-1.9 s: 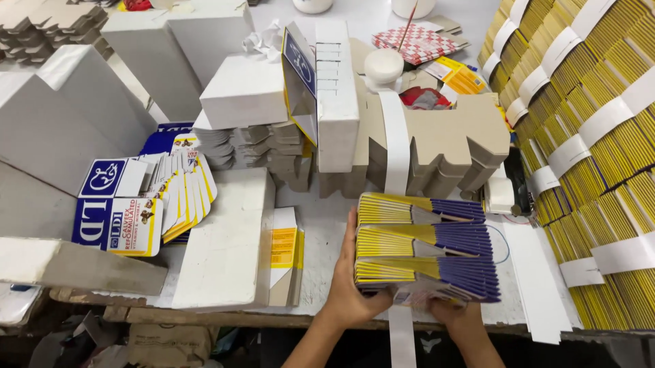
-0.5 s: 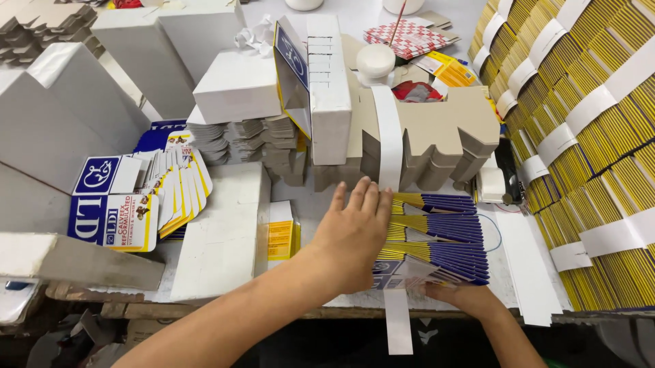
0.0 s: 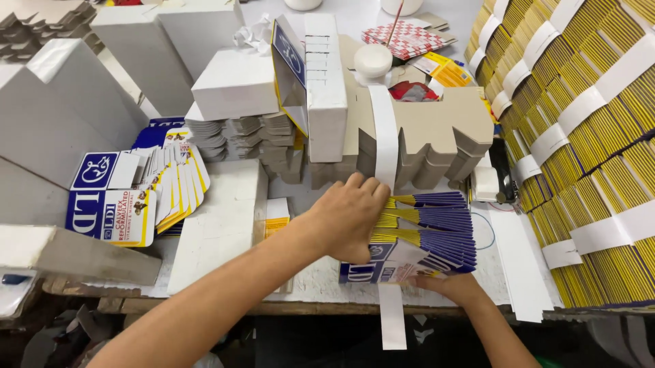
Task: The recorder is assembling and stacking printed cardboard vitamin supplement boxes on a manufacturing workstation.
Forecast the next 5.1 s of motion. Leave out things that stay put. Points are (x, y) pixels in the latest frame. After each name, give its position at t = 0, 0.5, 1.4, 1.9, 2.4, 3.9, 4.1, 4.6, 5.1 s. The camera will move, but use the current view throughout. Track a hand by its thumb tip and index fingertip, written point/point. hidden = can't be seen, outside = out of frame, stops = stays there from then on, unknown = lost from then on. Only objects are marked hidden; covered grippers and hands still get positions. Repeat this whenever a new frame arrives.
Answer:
left hand: (358, 244)/(374, 196) (374, 275)/(351, 214) (368, 282)/(338, 212) (368, 269)/(343, 212) (362, 275)/(331, 207) (363, 283)/(344, 213) (364, 282)/(345, 215) (366, 269)/(351, 216) (369, 280)/(356, 220)
right hand: (414, 284)/(416, 260) (448, 251)/(434, 192) (468, 269)/(451, 184) (449, 277)/(465, 198) (437, 268)/(478, 181) (429, 269)/(445, 179) (421, 273)/(443, 179) (421, 253)/(438, 193) (429, 267)/(441, 192)

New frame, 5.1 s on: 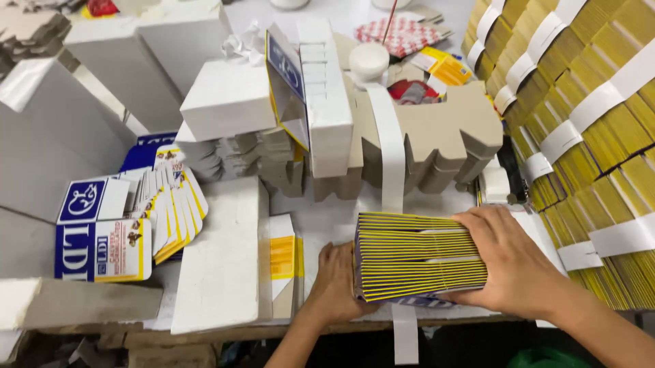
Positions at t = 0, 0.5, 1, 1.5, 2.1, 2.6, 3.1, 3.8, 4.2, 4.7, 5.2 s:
left hand: (381, 305)/(363, 242) (380, 300)/(361, 244) (381, 304)/(367, 247) (378, 308)/(366, 250) (390, 322)/(386, 284) (387, 308)/(379, 281) (393, 314)/(342, 235) (391, 304)/(424, 253) (414, 300)/(421, 240) (408, 297)/(418, 239) (407, 297)/(416, 241)
right hand: (447, 296)/(455, 214) (473, 306)/(465, 209) (476, 305)/(479, 213) (477, 294)/(476, 220) (448, 215)/(430, 217) (429, 210)/(415, 215) (429, 212)/(413, 215) (436, 266)/(446, 227) (433, 293)/(435, 251) (432, 347)/(421, 334) (471, 326)/(452, 310)

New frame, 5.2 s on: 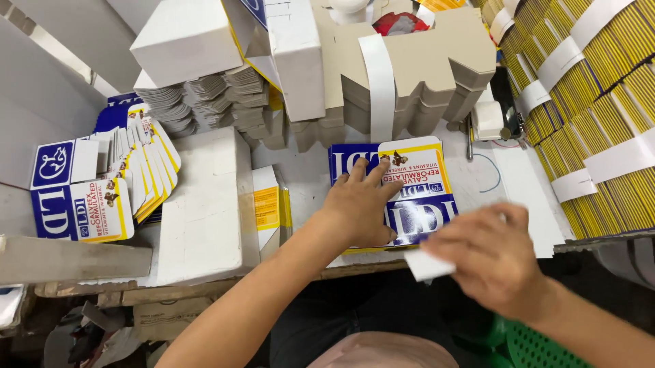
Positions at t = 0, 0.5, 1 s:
white paper band strip: (381, 125) (401, 200) (396, 197)
left hand: (390, 239)/(400, 182) (397, 218)/(383, 161) (406, 219)/(378, 155)
right hand: (450, 257)/(429, 243) (405, 180)/(401, 175) (401, 178)/(399, 170)

